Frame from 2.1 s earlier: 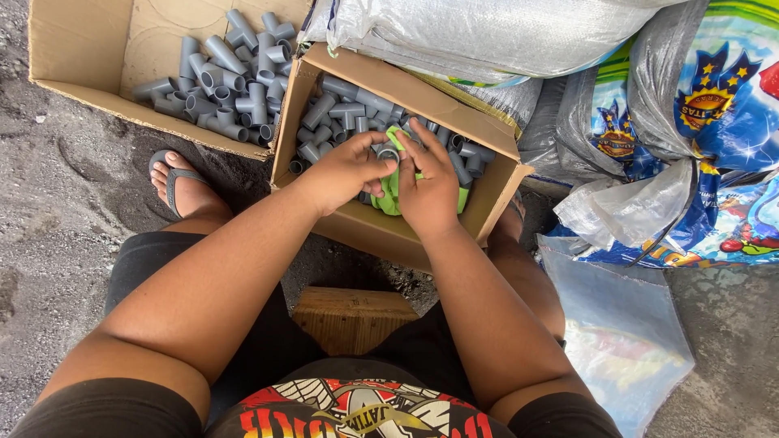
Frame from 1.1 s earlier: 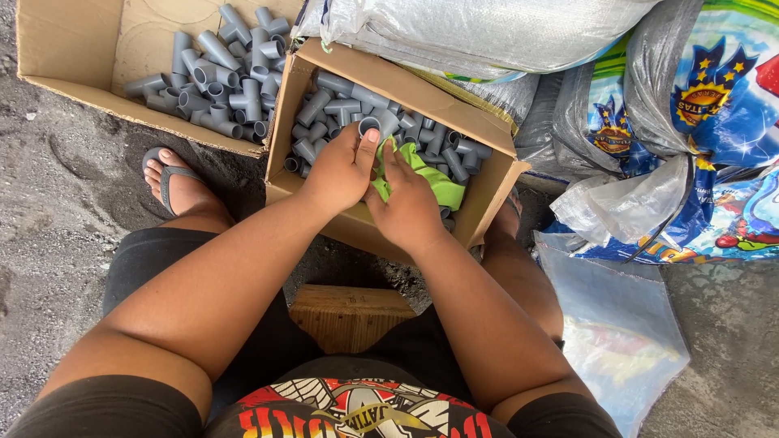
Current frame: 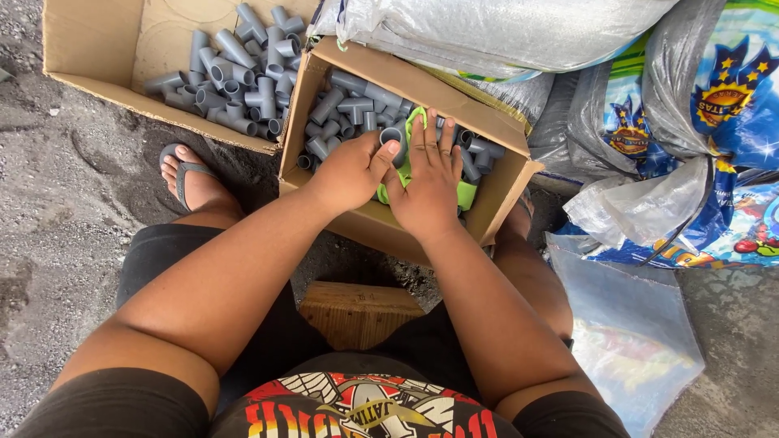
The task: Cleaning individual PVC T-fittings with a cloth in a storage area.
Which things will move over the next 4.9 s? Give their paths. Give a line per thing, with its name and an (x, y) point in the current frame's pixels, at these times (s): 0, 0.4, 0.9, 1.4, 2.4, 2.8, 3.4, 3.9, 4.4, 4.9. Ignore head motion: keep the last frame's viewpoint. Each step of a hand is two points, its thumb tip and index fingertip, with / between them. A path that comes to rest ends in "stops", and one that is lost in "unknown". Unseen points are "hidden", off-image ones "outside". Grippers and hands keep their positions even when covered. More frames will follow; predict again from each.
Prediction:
green cloth: (420, 173) (428, 174) (411, 179) (390, 170) (459, 167) (444, 170) (453, 165) (454, 165) (456, 172) (449, 178)
gray PVC T-fitting: (392, 142) (385, 133) (357, 134) (267, 105) hidden hidden hidden hidden hidden hidden
gray PVC T-fitting: hidden hidden hidden hidden hidden hidden hidden hidden (386, 196) (403, 159)
left hand: (390, 141)/(389, 142) (368, 116)/(381, 157) (341, 110)/(354, 159) (244, 104)/(260, 114) (368, 207)/(356, 196) (387, 202)/(374, 182) (388, 169)/(404, 137) (394, 162)/(392, 140) (368, 203)/(396, 194) (389, 161)/(400, 172)
right hand: (388, 172)/(417, 120) (376, 172)/(412, 123) (373, 163)/(382, 138) (397, 127)/(415, 106) (510, 134)/(512, 104) (458, 188)/(438, 171) (477, 204)/(455, 186) (471, 205)/(448, 189) (485, 187)/(469, 177) (469, 151)/(455, 138)

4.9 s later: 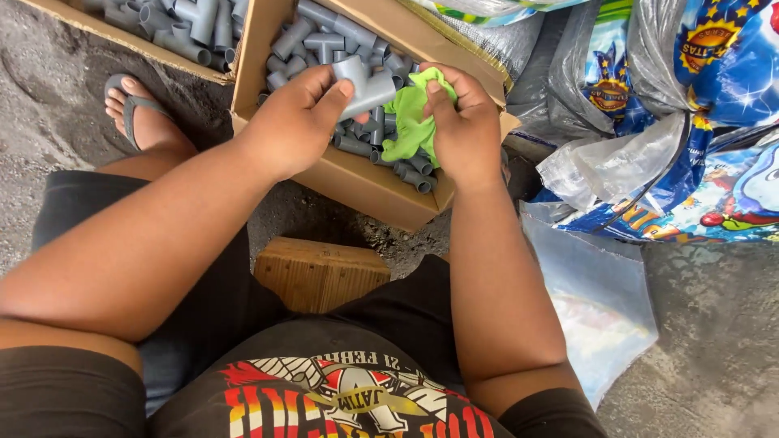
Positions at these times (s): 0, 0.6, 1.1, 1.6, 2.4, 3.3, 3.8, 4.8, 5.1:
green cloth: (414, 117) (389, 103) (363, 103) (371, 100) (390, 86) (392, 124) (375, 133) (372, 139) (370, 138)
gray PVC T-fitting: (363, 89) (347, 92) (328, 74) (352, 98) (401, 94) (430, 86) (395, 89) (389, 88) (384, 83)
left hand: (346, 87)/(360, 105) (354, 100)/(337, 89) (337, 89)/(321, 55) (347, 98)/(356, 78) (409, 136)/(397, 91) (394, 130)/(398, 85) (368, 118)/(390, 79) (375, 126)/(376, 100) (376, 111)/(376, 82)
right hand: (436, 85)/(422, 71) (386, 79)/(389, 63) (356, 93)/(355, 82) (378, 75)/(379, 63) (407, 66)/(402, 77) (446, 56)/(437, 68) (403, 60)/(394, 72) (361, 84)/(386, 80) (375, 63)/(390, 75)

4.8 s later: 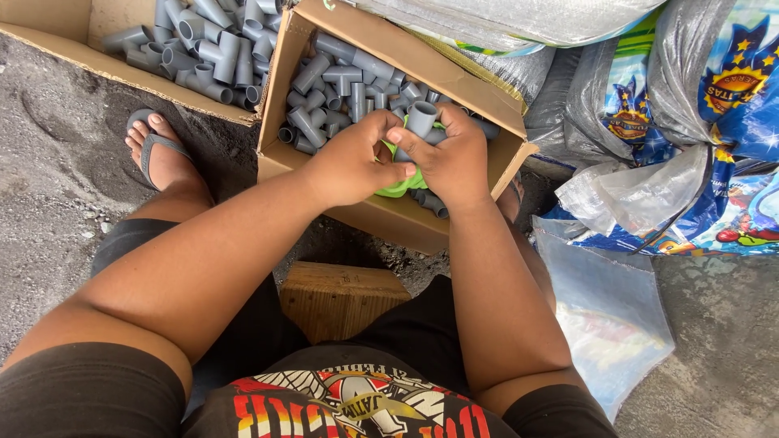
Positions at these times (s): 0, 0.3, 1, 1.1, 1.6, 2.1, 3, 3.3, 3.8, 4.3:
green cloth: (399, 178) (398, 177) (403, 173) (400, 174) (414, 181) (430, 190) (413, 192) (407, 162) (404, 151) (398, 150)
gray PVC T-fitting: (416, 129) (412, 126) (413, 117) (410, 117) (423, 139) (440, 146) (381, 137) (381, 112) (381, 96) (383, 91)
left hand: (403, 166)/(402, 139) (405, 152)/(403, 123) (408, 144)/(408, 116) (405, 145)/(407, 119) (416, 168)/(419, 126) (437, 176)/(444, 125) (388, 154)/(379, 115) (401, 122)/(396, 92) (395, 114)/(392, 78) (388, 106)/(385, 64)
right hand: (390, 128)/(413, 120) (406, 110)/(418, 117) (420, 114)/(433, 121) (413, 117)/(425, 124) (444, 145)/(445, 130) (454, 153)/(457, 140) (444, 179)/(436, 171) (427, 124)/(421, 112) (417, 100)/(402, 66) (413, 102)/(407, 64)

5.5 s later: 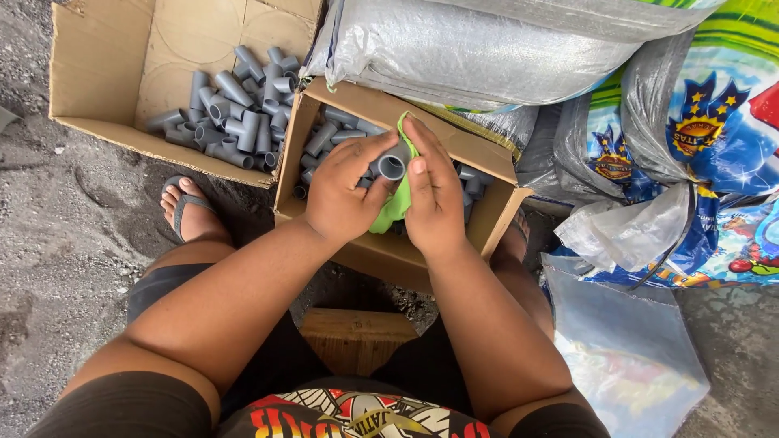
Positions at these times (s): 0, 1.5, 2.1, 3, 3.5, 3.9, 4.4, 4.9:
green cloth: (396, 195) (399, 203) (387, 200) (392, 204) (390, 204) (392, 208) (375, 206) (376, 207)
gray PVC T-fitting: (391, 164) (393, 182) (359, 162) (355, 180) (368, 197) (355, 183) (327, 187) (337, 184)
left hand: (388, 169)/(393, 136) (395, 188)/(392, 176) (369, 164)/(374, 164) (376, 189)/(368, 180) (359, 175)/(374, 183) (343, 166)/(357, 175) (314, 168)/(330, 174) (326, 162)/(339, 166)
right hand: (414, 170)/(401, 129) (394, 167)/(397, 159) (390, 182)/(375, 151) (380, 210)/(401, 163) (389, 204)/(383, 182) (358, 212)/(365, 168) (334, 212)/(340, 167) (335, 221)/(352, 167)

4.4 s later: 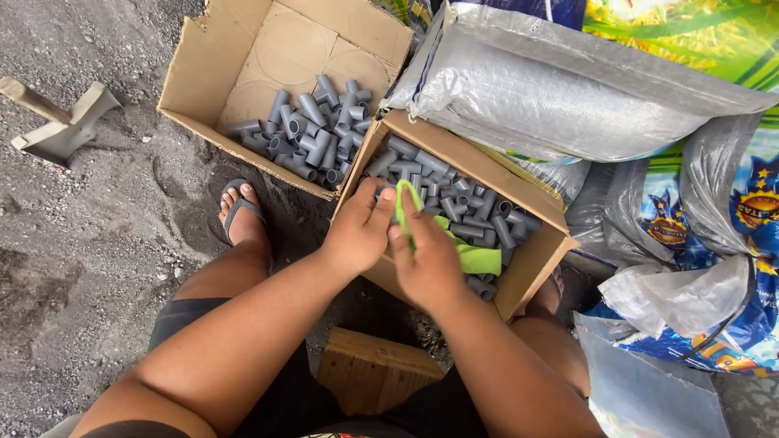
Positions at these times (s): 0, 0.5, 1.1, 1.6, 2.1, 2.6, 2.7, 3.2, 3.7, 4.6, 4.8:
green cloth: (436, 234) (436, 235) (453, 224) (457, 237) (447, 233) (447, 224) (450, 224) (443, 225) (438, 233) (437, 248) (435, 246)
gray PVC T-fitting: (392, 209) (401, 208) (419, 198) (436, 196) (443, 203) (430, 213) (440, 206) (442, 207) (433, 215) (421, 207) (422, 206)
left hand: (385, 190)/(395, 198) (398, 186)/(405, 192) (407, 172)/(419, 187) (420, 168)/(428, 182) (429, 173)/(436, 198) (434, 185)/(438, 181) (436, 187)/(439, 182) (430, 183)/(435, 183) (423, 194)/(431, 197) (428, 217)/(429, 198) (433, 217)/(426, 193)
right hand: (398, 233)/(408, 193) (396, 242)/(418, 195) (421, 238)/(441, 189) (407, 258)/(434, 199) (436, 237)/(437, 201) (447, 224)/(446, 200) (450, 220)/(451, 197) (443, 228)/(442, 204) (438, 231)/(439, 203) (437, 215)/(435, 190) (433, 218)/(430, 193)

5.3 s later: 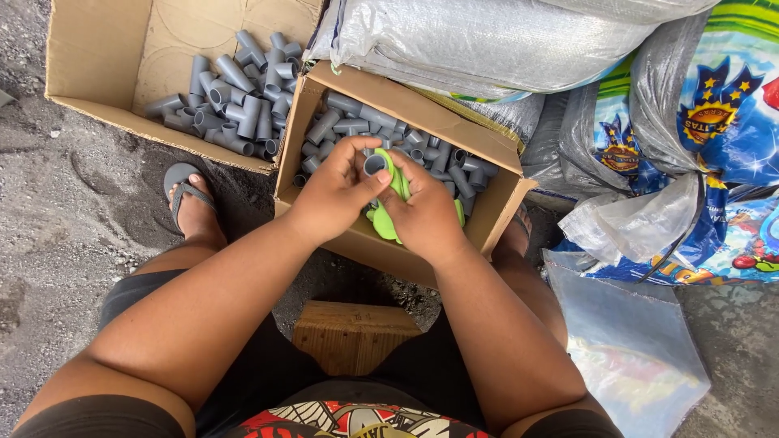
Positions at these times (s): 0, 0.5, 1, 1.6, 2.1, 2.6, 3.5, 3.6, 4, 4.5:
green cloth: (388, 202) (394, 208) (378, 202) (388, 181) (387, 188) (394, 199) (378, 197) (374, 193) (370, 202) (382, 201)
gray PVC T-fitting: (376, 165) (384, 169) (350, 138) (364, 162) (360, 155) (366, 163) (360, 152) (352, 149) (350, 166) (366, 170)
left hand: (382, 174)/(377, 146) (381, 160)/(390, 134) (350, 129)/(347, 117) (374, 163)/(363, 116) (376, 157)/(375, 125) (363, 179)/(363, 136) (355, 170)/(351, 150) (356, 172)/(350, 152) (358, 176)/(351, 151) (378, 184)/(368, 154)
right hand: (381, 178)/(379, 147) (384, 172)/(383, 139) (373, 184)/(369, 154) (380, 174)/(385, 139) (382, 188)/(392, 147) (358, 215)/(353, 153) (364, 173)/(363, 130) (373, 161)/(375, 119) (372, 166)/(358, 144) (387, 172)/(385, 154)

